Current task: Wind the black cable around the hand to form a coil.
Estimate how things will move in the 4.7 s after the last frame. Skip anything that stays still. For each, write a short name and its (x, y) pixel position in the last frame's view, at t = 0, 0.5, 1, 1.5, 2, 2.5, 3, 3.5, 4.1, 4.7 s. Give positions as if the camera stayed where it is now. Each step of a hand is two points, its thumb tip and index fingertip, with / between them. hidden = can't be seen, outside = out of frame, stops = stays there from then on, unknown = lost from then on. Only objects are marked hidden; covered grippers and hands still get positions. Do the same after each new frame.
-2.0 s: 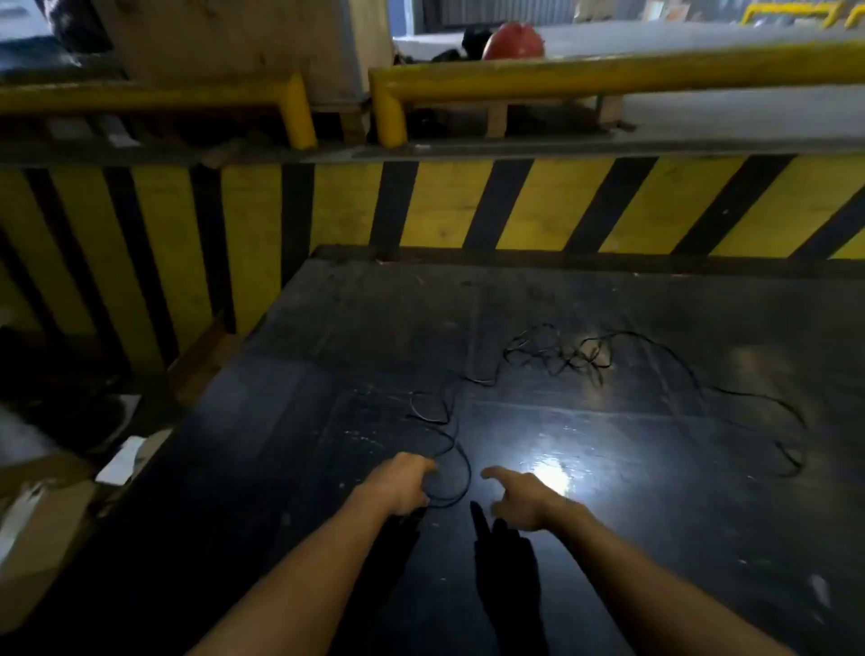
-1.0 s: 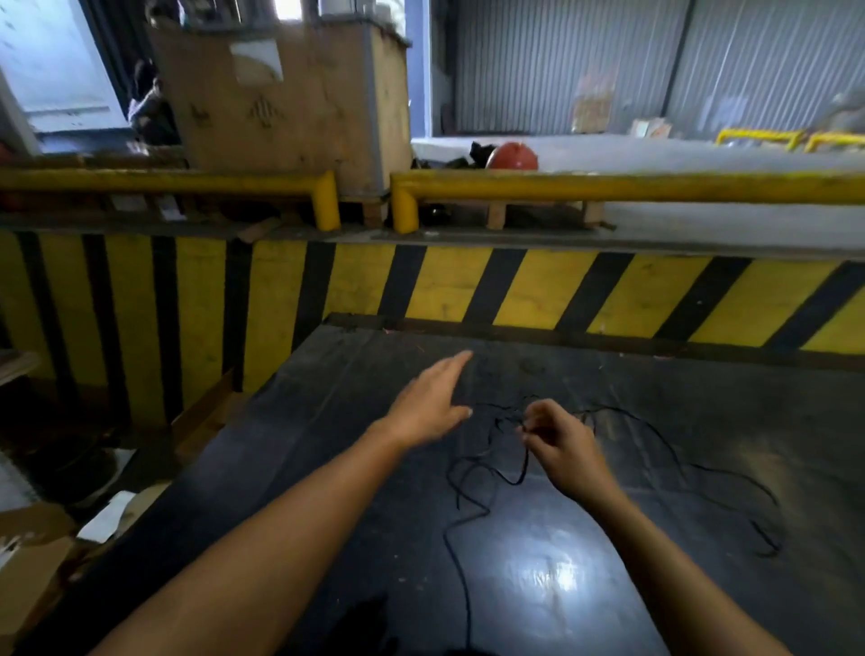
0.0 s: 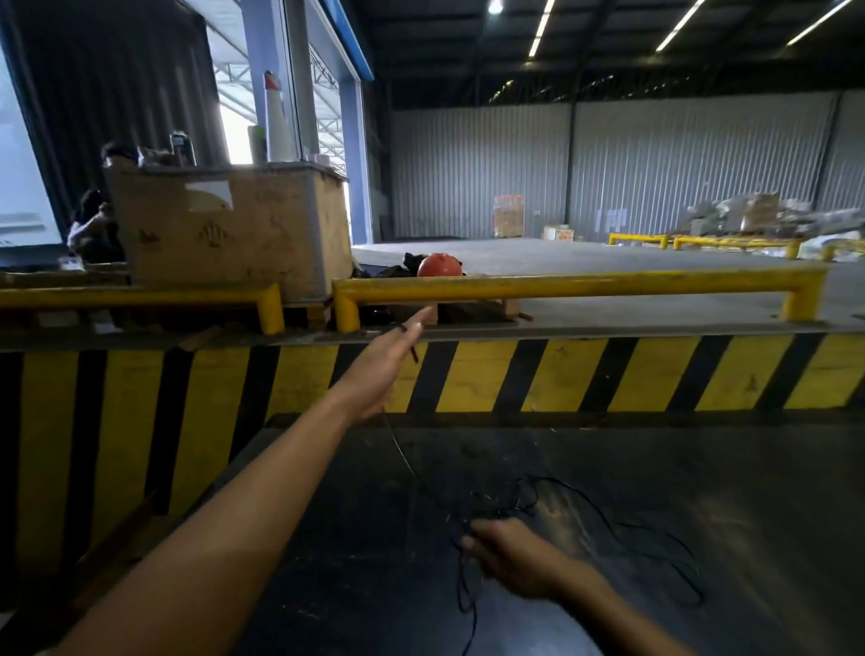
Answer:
black cable: (466, 521) (537, 511) (508, 529) (461, 399) (550, 551) (446, 385) (424, 352) (480, 420) (445, 388) (485, 409)
left hand: (419, 322)/(433, 304) (465, 411)/(502, 414) (413, 364)/(431, 354) (461, 346)/(496, 337) (448, 414)/(456, 422) (443, 329)/(480, 314) (401, 285)/(435, 272) (447, 428)/(447, 453) (448, 337)/(475, 325) (487, 346)/(544, 347)
right hand: (461, 538)/(478, 560) (516, 368)/(508, 376) (467, 454)/(469, 467) (464, 447)/(443, 459) (502, 404)/(504, 412) (488, 430)/(491, 468) (490, 500)/(510, 535) (531, 387)/(540, 401) (448, 544)/(467, 563) (528, 400)/(521, 423)

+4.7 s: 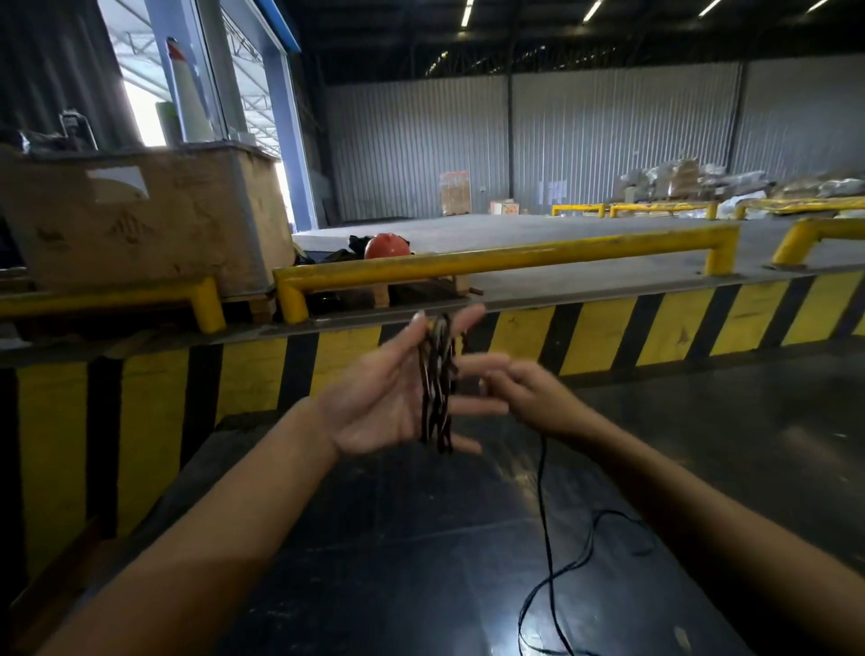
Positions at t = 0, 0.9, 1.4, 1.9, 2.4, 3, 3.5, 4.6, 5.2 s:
black cable: (438, 385) (464, 341) (363, 342) (456, 393) (390, 380) (418, 334) (405, 425) (460, 529) (448, 600)
left hand: (427, 321)/(483, 316) (460, 276)/(508, 274) (353, 287)/(370, 279) (466, 335)/(507, 336) (404, 334)/(424, 328) (395, 276)/(443, 268) (431, 376)/(445, 407) (487, 468)/(505, 526) (461, 534)/(455, 582)
right hand: (476, 372)/(471, 395) (457, 376)/(452, 407) (489, 381)/(507, 399) (486, 369)/(487, 394) (450, 378)/(452, 390) (413, 411)/(408, 436) (463, 368)/(471, 376) (481, 451)/(482, 465) (471, 547)/(459, 558)

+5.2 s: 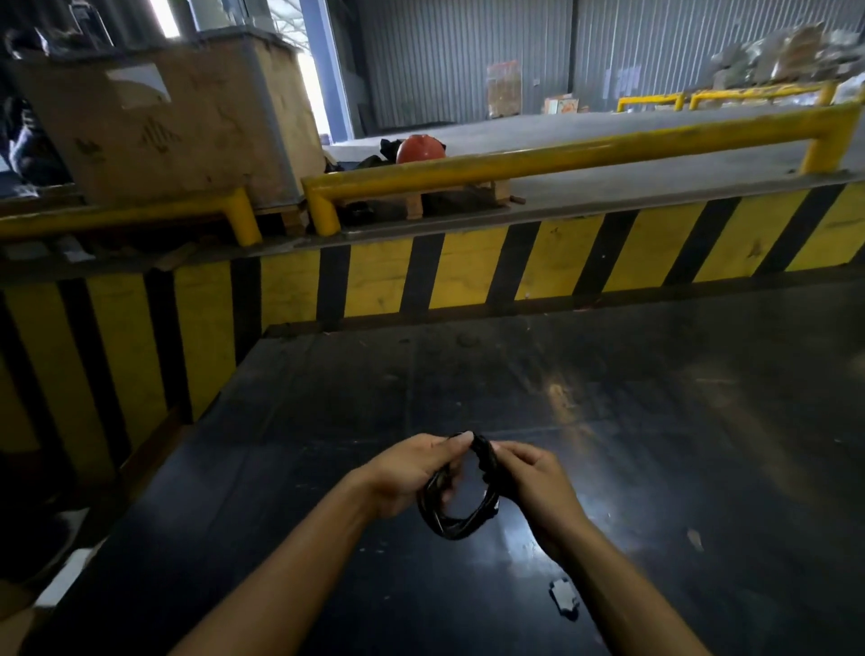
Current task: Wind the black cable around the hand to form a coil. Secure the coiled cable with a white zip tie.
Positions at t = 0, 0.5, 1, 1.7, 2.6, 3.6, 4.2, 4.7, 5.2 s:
black cable: (458, 490) (442, 553) (433, 538) (480, 504) (491, 460) (487, 426) (492, 416) (487, 416) (495, 459)
white and black cable tie: (564, 595) (564, 595) (498, 481) (524, 431) (528, 410) (508, 362) (491, 363) (487, 361) (504, 414)
left hand: (473, 435)/(464, 475) (439, 508)/(448, 514) (426, 501)/(433, 499) (510, 440)/(512, 465) (531, 409)/(533, 421) (469, 337)/(504, 345) (476, 337)/(497, 361) (472, 337)/(497, 362) (495, 380)/(513, 413)
right hand: (483, 447)/(471, 456) (479, 531)/(476, 539) (490, 496)/(500, 498) (520, 436)/(520, 432) (535, 396)/(531, 401) (516, 358)/(516, 357) (507, 364)/(508, 354) (485, 395)/(484, 382) (512, 411)/(504, 395)

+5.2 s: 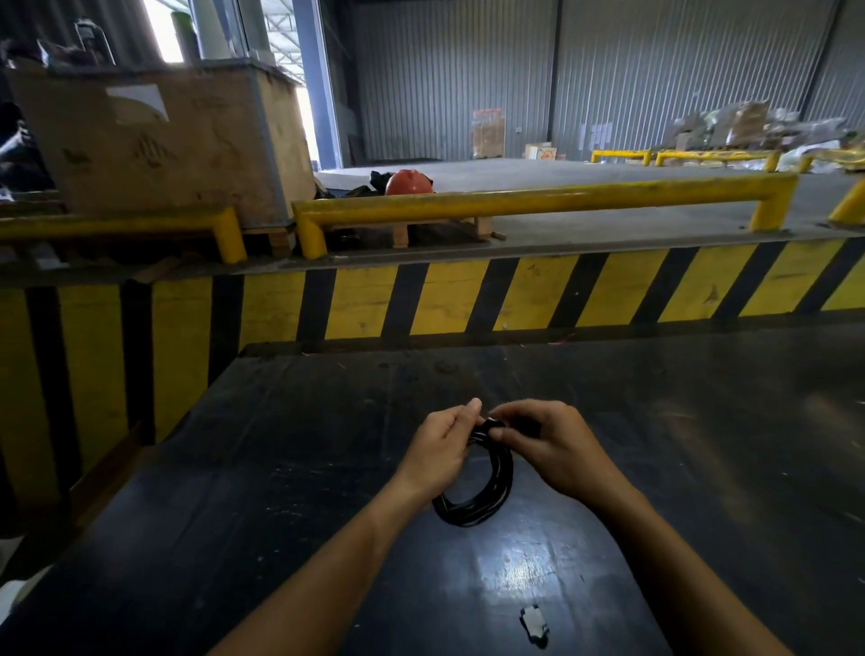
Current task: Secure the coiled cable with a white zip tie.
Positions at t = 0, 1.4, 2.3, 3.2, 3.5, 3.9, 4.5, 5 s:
black cable: (473, 476) (489, 554) (438, 567) (478, 498) (478, 485) (449, 466) (471, 453) (466, 462)
white and black cable tie: (487, 425) (518, 530) hidden hidden hidden hidden (495, 487) (465, 505)
white and black cable tie: (534, 622) (534, 622) (511, 526) (511, 442) (507, 428) (493, 423) (497, 432) (517, 392)
left hand: (476, 400)/(491, 433) (490, 565)/(481, 549) (454, 545)/(457, 536) (496, 477)/(493, 484) (490, 455)/(487, 460) (463, 393)/(468, 415) (463, 438)/(462, 397) (463, 444)/(464, 407)
right hand: (491, 431)/(484, 415) (519, 523)/(509, 537) (506, 538)/(508, 547) (517, 433)/(512, 438) (515, 437)/(519, 424) (484, 438)/(487, 434) (496, 436)/(503, 436) (524, 390)/(531, 392)

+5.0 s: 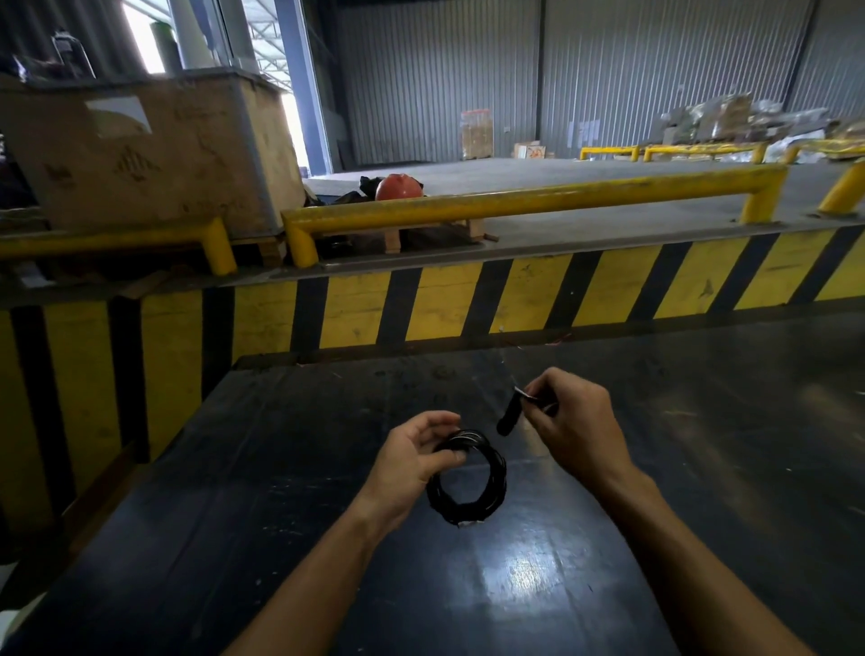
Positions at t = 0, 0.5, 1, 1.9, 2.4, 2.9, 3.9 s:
black cable: (466, 477) (474, 487) (478, 503) (488, 498) (485, 528) (479, 558) (479, 562)
white and black cable tie: (468, 523) (473, 532) (474, 549) (493, 535) (489, 565) (469, 598) (504, 548)
white and black cable tie: (516, 404) (489, 430) (485, 445) (486, 448) (485, 484) (494, 511) (455, 550)
left hand: (463, 459)/(462, 420) (474, 461)/(470, 426) (482, 467)/(486, 446) (483, 457)/(496, 449) (478, 487)/(492, 480) (479, 517)/(492, 504) (462, 558)/(451, 552)
right hand: (523, 401)/(531, 402) (494, 431)/(496, 434) (492, 441)/(486, 442) (494, 456)/(490, 445) (495, 497)/(491, 490) (502, 514)/(487, 523) (496, 562)/(504, 563)

